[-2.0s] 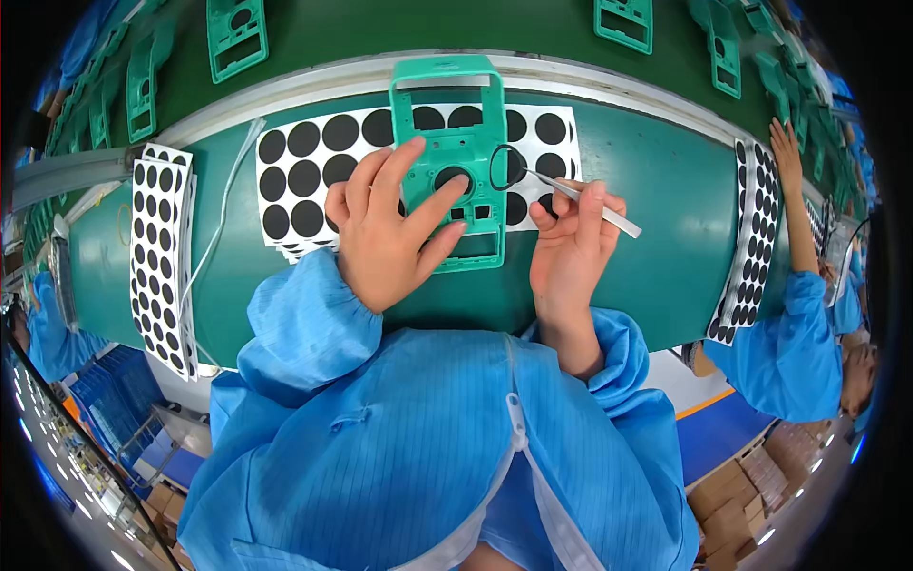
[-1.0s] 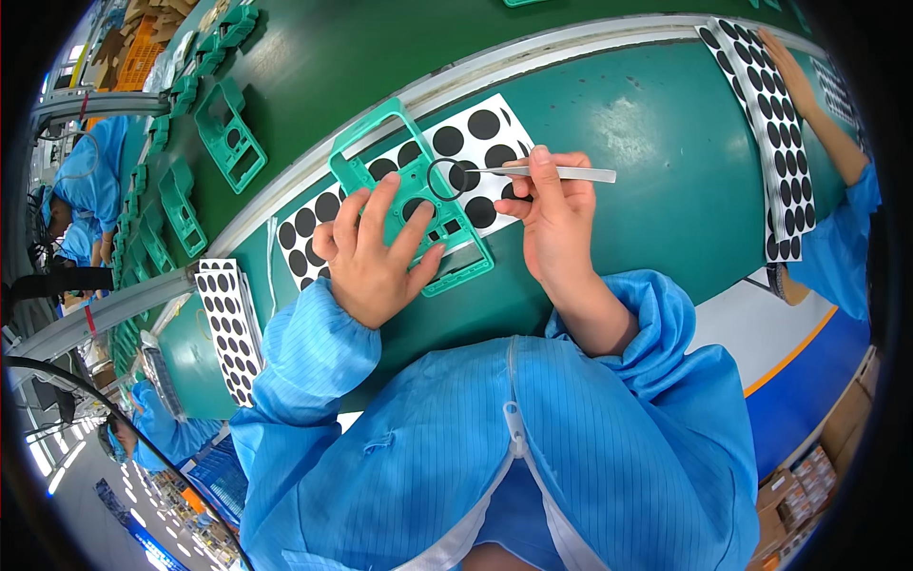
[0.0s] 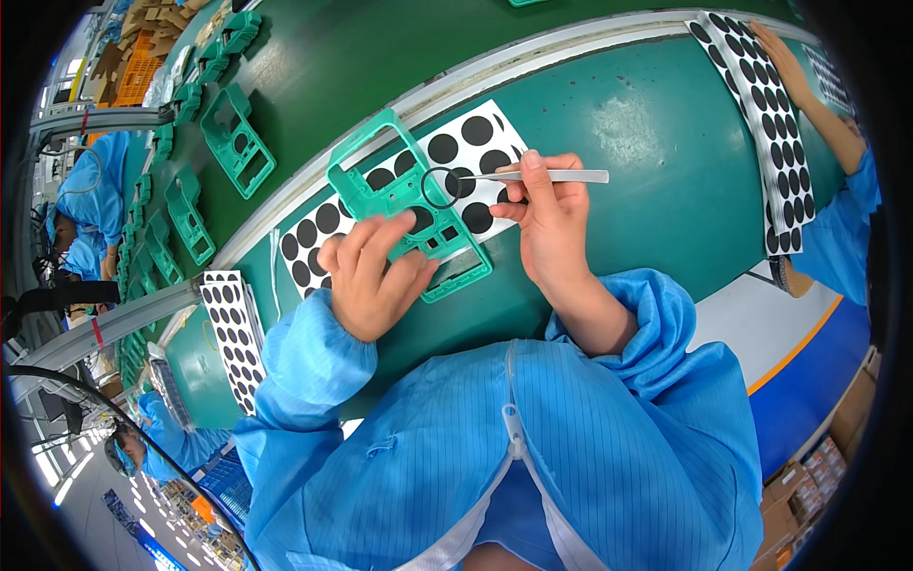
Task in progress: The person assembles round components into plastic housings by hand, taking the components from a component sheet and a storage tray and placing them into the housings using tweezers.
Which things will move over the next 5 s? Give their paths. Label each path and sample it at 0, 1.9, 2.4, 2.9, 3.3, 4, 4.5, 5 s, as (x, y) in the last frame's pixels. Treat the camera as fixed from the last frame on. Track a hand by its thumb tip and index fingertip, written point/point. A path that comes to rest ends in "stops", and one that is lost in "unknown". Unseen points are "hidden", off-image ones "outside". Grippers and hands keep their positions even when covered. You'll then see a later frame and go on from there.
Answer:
metal tweezers: (542, 176) (501, 238) (495, 236) (493, 237) (490, 238) (484, 246) (488, 269) (486, 268)
thin black ring: (441, 187) (412, 226) (412, 225) (413, 225) (412, 225) (416, 223) (422, 219) (427, 218)
right hand: (534, 156)/(533, 166) (461, 229)/(481, 221) (456, 230)/(471, 221) (452, 230)/(468, 224) (449, 232)/(464, 226) (446, 239)/(459, 231) (454, 251)/(461, 249) (451, 251)/(462, 251)

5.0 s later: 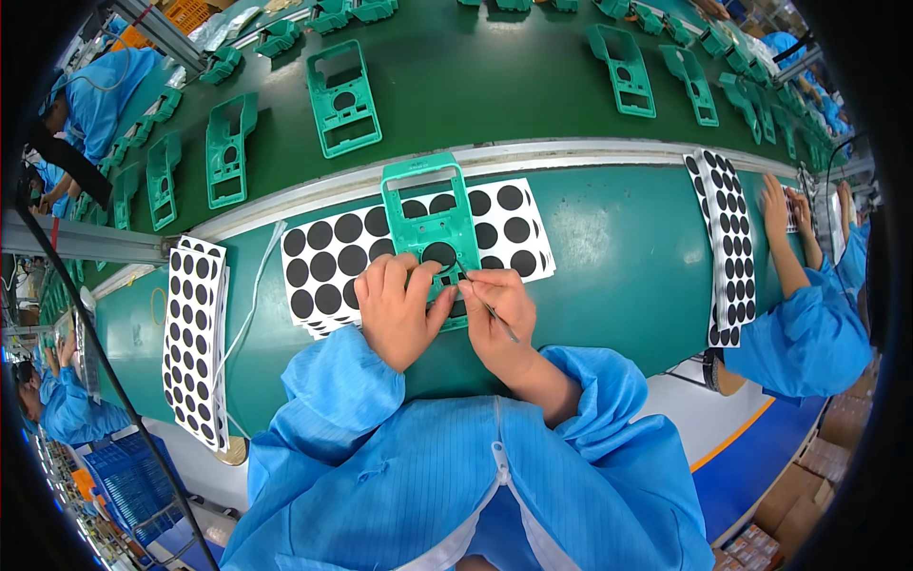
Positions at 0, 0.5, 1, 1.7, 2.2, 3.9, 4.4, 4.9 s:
metal tweezers: (491, 310) (494, 300) (553, 274) hidden hidden (496, 196) (496, 201) (489, 203)
green plastic housing: (432, 240) (438, 242) (435, 242) (482, 183) (525, 63) stops
thin black ring: (439, 257) (441, 256) (438, 256) (488, 191) (527, 67) hidden hidden hidden
left hand: (441, 293)/(438, 266) (446, 292)/(447, 271) (448, 294)/(452, 266) (569, 425)/(569, 416) (552, 372)/(551, 365) unknown
right hand: (461, 289)/(476, 289) (471, 285)/(480, 285) (558, 254)/(543, 269) (528, 210)/(549, 228) (556, 75)/(568, 80) (469, 185)/(484, 192) (469, 189)/(483, 198) (453, 201)/(463, 206)

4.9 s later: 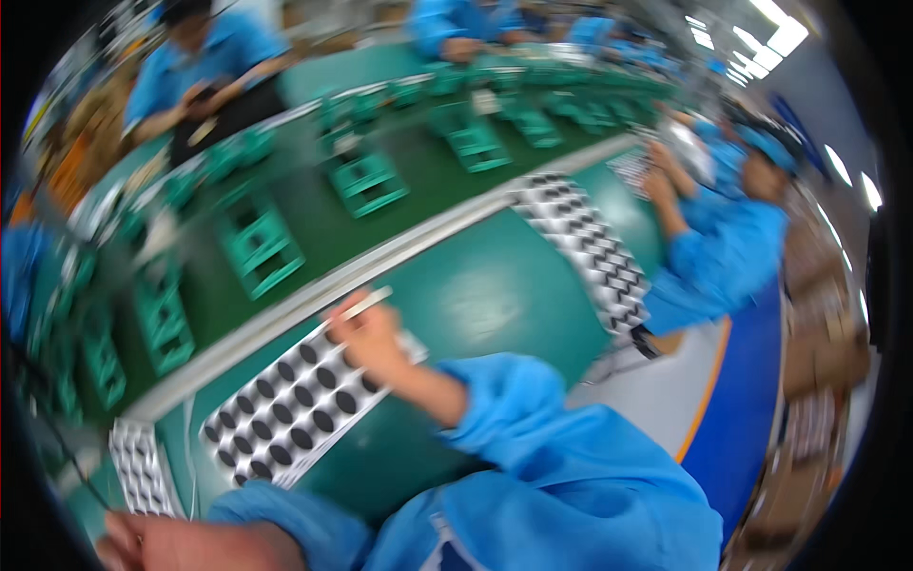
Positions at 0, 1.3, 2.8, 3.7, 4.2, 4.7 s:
metal tweezers: (357, 307) (330, 316) (331, 370) (385, 310) (393, 323) (362, 414)
green plastic housing: (100, 350) (100, 350) (100, 350) (100, 350) (254, 368) (301, 397)
thin black ring: hidden hidden (292, 360) (306, 336) (297, 340) (289, 416)
right hand: (326, 317)/(336, 318) (309, 320)/(320, 322) (321, 377)/(326, 374) (366, 304)/(379, 302) (369, 314)/(388, 308) (331, 417)/(347, 405)

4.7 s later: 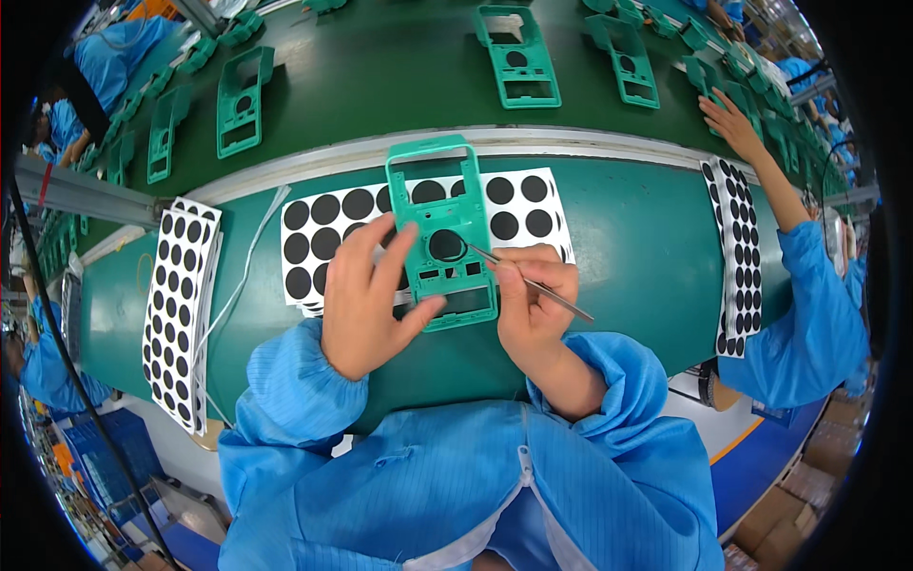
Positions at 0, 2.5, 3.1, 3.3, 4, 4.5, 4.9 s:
metal tweezers: (531, 283) (531, 271) (522, 276) (518, 284) (531, 271) (521, 277) (508, 283)
right hand: (493, 269)/(521, 266) (493, 258)/(513, 254) (483, 262)/(501, 260) (477, 262)/(494, 263) (494, 260)/(509, 261) (480, 266)/(497, 264) (465, 277)/(480, 274)

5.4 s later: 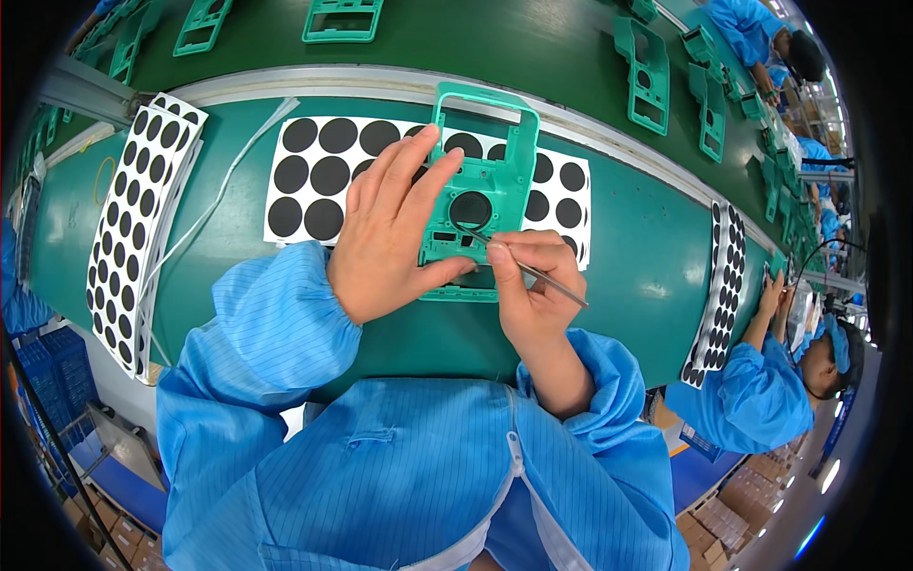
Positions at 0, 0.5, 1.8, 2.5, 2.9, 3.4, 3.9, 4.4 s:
metal tweezers: (531, 270) (532, 273) (542, 271) (540, 269) (576, 215) (609, 207) (593, 196) (618, 200)
green plastic housing: (476, 194) (477, 194) (478, 193) (472, 192) (459, 196) (537, 32) (541, 10) (588, 30)
thin black ring: (471, 211) (471, 211) (472, 211) (470, 206) (452, 209) (534, 38) (539, 12) (589, 31)
left hand: (452, 262)/(459, 155) (453, 263)/(451, 228) (454, 264)/(452, 228) (451, 258)/(452, 220) (408, 260)/(428, 206) (478, 76)/(481, 42) (516, 35)/(513, 5) (440, 267)/(486, 169)
right hand: (490, 249)/(508, 253) (490, 253)/(511, 255) (505, 242)/(524, 246) (508, 241)/(510, 237) (571, 193)/(564, 201) (621, 187)/(603, 201) (604, 179)/(580, 181) (636, 187)/(606, 188)

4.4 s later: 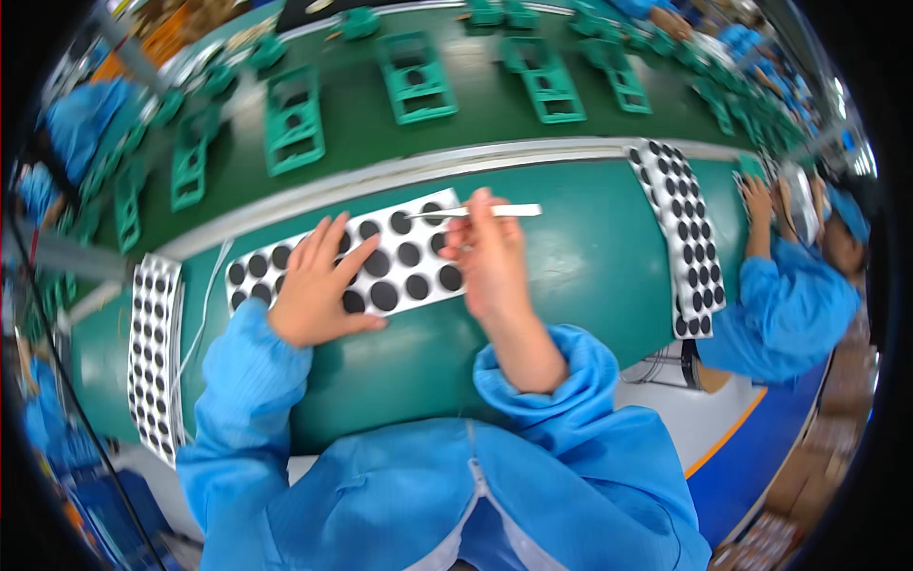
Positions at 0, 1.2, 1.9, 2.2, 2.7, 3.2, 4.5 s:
metal tweezers: (478, 211) (432, 233) (395, 291) (439, 252) (466, 221) (468, 206) (429, 294)
green plastic housing: (294, 121) (294, 121) (294, 121) (294, 121) (294, 121) (298, 153) (358, 268)
thin black ring: hidden (405, 263) (371, 273) (372, 281) (388, 233) (375, 209) (360, 283)
left hand: (376, 327)/(374, 241) (369, 302)/(374, 274) (367, 293)/(364, 257) (367, 301)/(365, 255) (304, 137)/(277, 105) (262, 160)/(264, 118) (347, 374)/(342, 317)
right hand: (484, 192)/(466, 207) (416, 232)/(432, 227) (388, 295)/(394, 294) (425, 255)/(442, 248) (466, 207)/(468, 217) (471, 189)/(471, 204) (412, 288)/(431, 282)

